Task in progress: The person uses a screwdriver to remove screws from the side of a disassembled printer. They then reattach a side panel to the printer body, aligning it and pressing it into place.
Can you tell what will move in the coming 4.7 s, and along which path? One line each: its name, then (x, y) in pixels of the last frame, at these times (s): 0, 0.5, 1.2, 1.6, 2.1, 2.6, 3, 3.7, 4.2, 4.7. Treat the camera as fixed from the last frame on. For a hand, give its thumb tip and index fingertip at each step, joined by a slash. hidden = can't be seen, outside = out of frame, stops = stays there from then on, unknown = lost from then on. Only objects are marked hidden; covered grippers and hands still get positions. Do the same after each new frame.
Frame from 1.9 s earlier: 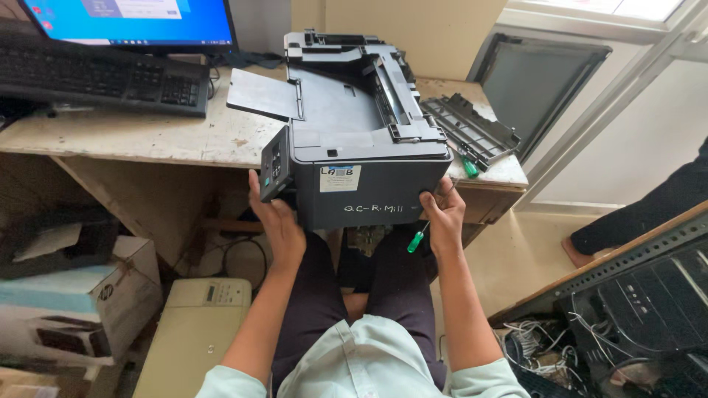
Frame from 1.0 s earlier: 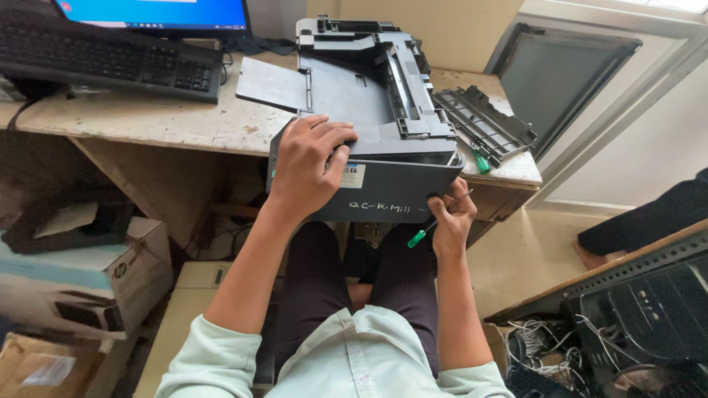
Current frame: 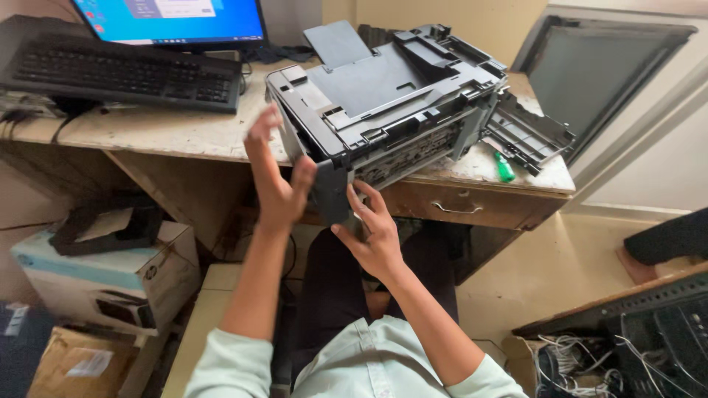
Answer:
black laser printer body: (382, 113) (364, 94) (348, 97) (357, 101) (351, 113) (349, 153) (347, 116) (364, 97) (361, 93) (368, 96)
black plastic panel with HP logo: (529, 132) (529, 132) (529, 132) (529, 132) (529, 132) (544, 157) (523, 130) (487, 143) (411, 155) (402, 160)
green-handled screwdriver: hidden hidden (527, 153) (485, 177) (463, 174) stops
left hand: (312, 159)/(280, 118) (299, 152)/(239, 124) (296, 149)/(250, 122) (303, 152)/(255, 127) (301, 156)/(253, 124) (295, 164)/(243, 140) (302, 157)/(252, 123) (299, 151)/(257, 120) (295, 155)/(273, 125) (344, 168)/(324, 147)
right hand: (335, 228)/(345, 186) (300, 204)/(297, 161) (587, 154)/(554, 151) (481, 170)/(478, 162) (488, 158)/(494, 155) (536, 148)/(563, 149) (542, 156)/(543, 156) (399, 191)/(467, 186) (336, 204)/(370, 205) (329, 197)/(356, 197)

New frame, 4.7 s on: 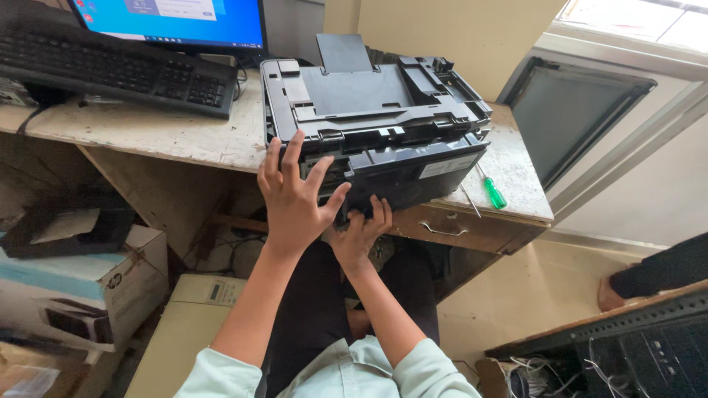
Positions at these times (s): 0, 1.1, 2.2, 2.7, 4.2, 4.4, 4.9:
black plastic panel with HP logo: (412, 179) (411, 208) (362, 196) (377, 189) (380, 179) stops
left hand: (347, 184)/(329, 161) (355, 250)/(345, 241) (416, 226)/(425, 221) (416, 258)/(417, 253) (315, 141)/(305, 115) stops
right hand: (326, 212)/(353, 212) (401, 238)/(423, 192) (379, 195)/(444, 171) (410, 182)/(439, 164) (431, 163)/(465, 146) (430, 164)/(464, 146) (430, 155)/(465, 140)

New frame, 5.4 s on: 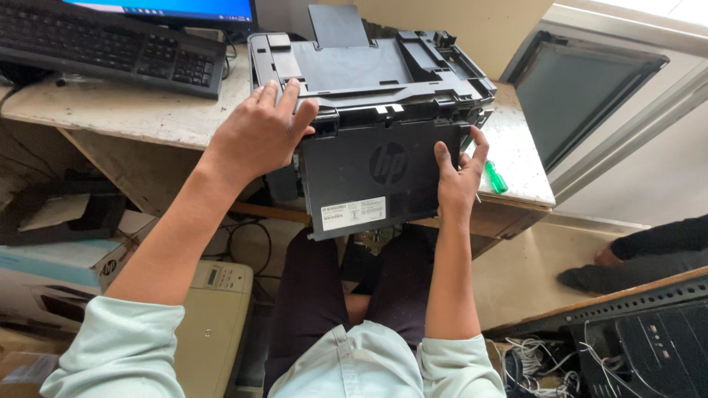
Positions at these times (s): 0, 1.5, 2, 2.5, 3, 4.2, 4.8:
right hand: (435, 142)/(470, 125) (436, 143)/(475, 125) (436, 141)/(474, 121) (438, 136)/(460, 116) (392, 143)/(431, 114) (403, 194)/(393, 187) (398, 197)/(391, 184)

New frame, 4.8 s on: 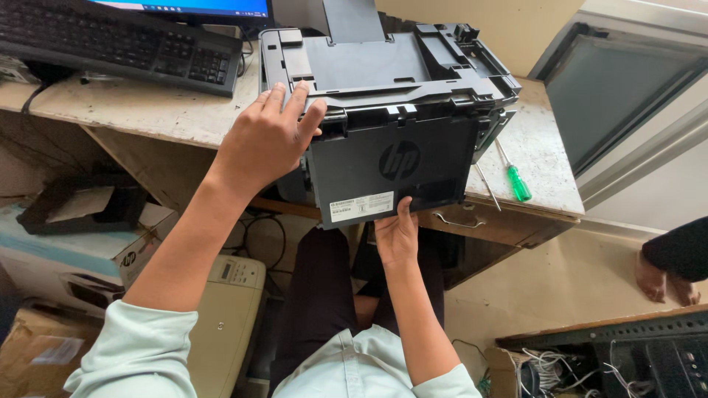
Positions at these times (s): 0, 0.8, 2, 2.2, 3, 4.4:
left hand: (314, 124)/(309, 103) (317, 122)/(308, 99) (313, 120)/(306, 104) (309, 118)/(308, 102) (319, 118)/(290, 104) (317, 117)/(283, 127)
right hand: (407, 199)/(401, 184) (407, 202)/(399, 191) (409, 194)/(397, 184) (408, 197)/(394, 186) (400, 190)/(387, 177) (410, 201)/(390, 200)

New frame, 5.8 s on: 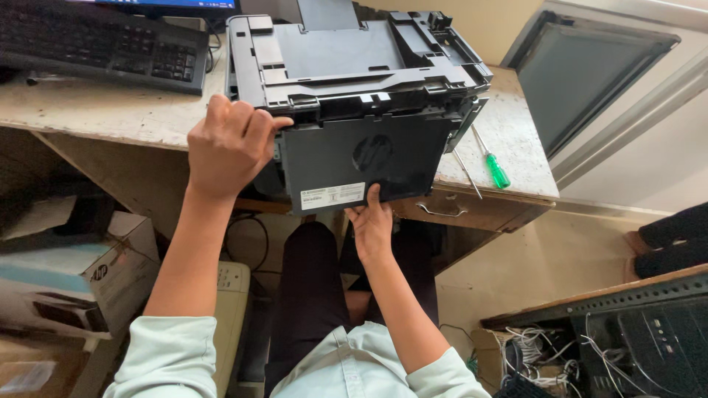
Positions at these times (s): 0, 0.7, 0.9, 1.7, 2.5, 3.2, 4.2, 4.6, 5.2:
black laser printer body: (354, 88) (348, 94) (349, 97) (350, 99) (345, 95) (347, 102) (350, 100) (352, 97) (336, 102)
black plastic panel with HP logo: (365, 161) (348, 168) (342, 168) (353, 165) (356, 164) (359, 162) (354, 158) (352, 157) (342, 158)
left hand: (292, 114)/(255, 131) (274, 120)/(254, 92) (270, 118)/(248, 93) (266, 120)/(250, 98) (264, 115)/(247, 97) (270, 126)/(252, 104) (247, 120)/(254, 108) (299, 143)/(271, 91) (320, 141)/(287, 85)
right hand: (377, 186)/(363, 182) (365, 195)/(355, 189) (359, 194)/(351, 189) (360, 185)/(355, 175) (362, 187)/(356, 184) (359, 193)/(353, 187) (352, 184)/(346, 177) (350, 182)/(346, 173) (346, 179)/(334, 187)

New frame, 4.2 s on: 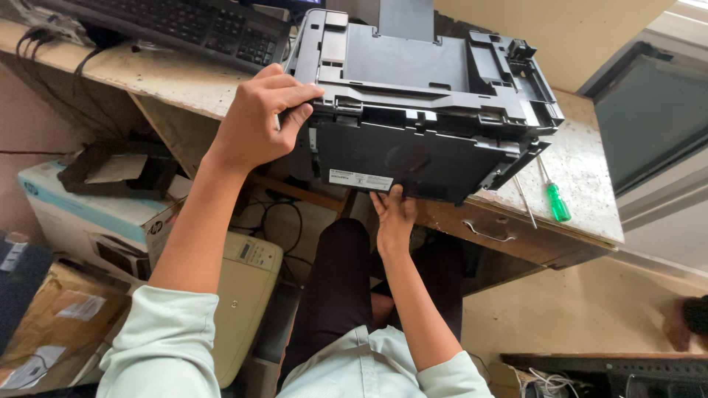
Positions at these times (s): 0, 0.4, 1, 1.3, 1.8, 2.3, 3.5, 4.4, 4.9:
black laser printer body: (418, 103) (420, 100) (402, 102) (401, 98) (402, 103) (403, 103) (411, 113) (409, 109) (405, 108)
black plastic panel with HP logo: (404, 160) (402, 160) (394, 159) (401, 156) (400, 161) (397, 158) (392, 173) (402, 167) (398, 165)
left hand: (312, 107)/(321, 96) (357, 138)/(340, 81) (377, 139)/(356, 77) (381, 146)/(365, 80) (383, 149)/(366, 82) (376, 157)/(370, 81) (360, 174)/(334, 166) (384, 154)/(360, 125) (382, 157)/(360, 126)
right hand: (397, 186)/(392, 178) (395, 184)/(392, 175) (392, 181)/(378, 186) (392, 184)/(387, 200) (448, 157)/(509, 117) (432, 161)/(454, 93) (419, 166)/(458, 134) (428, 136)/(437, 100) (428, 133)/(439, 97)

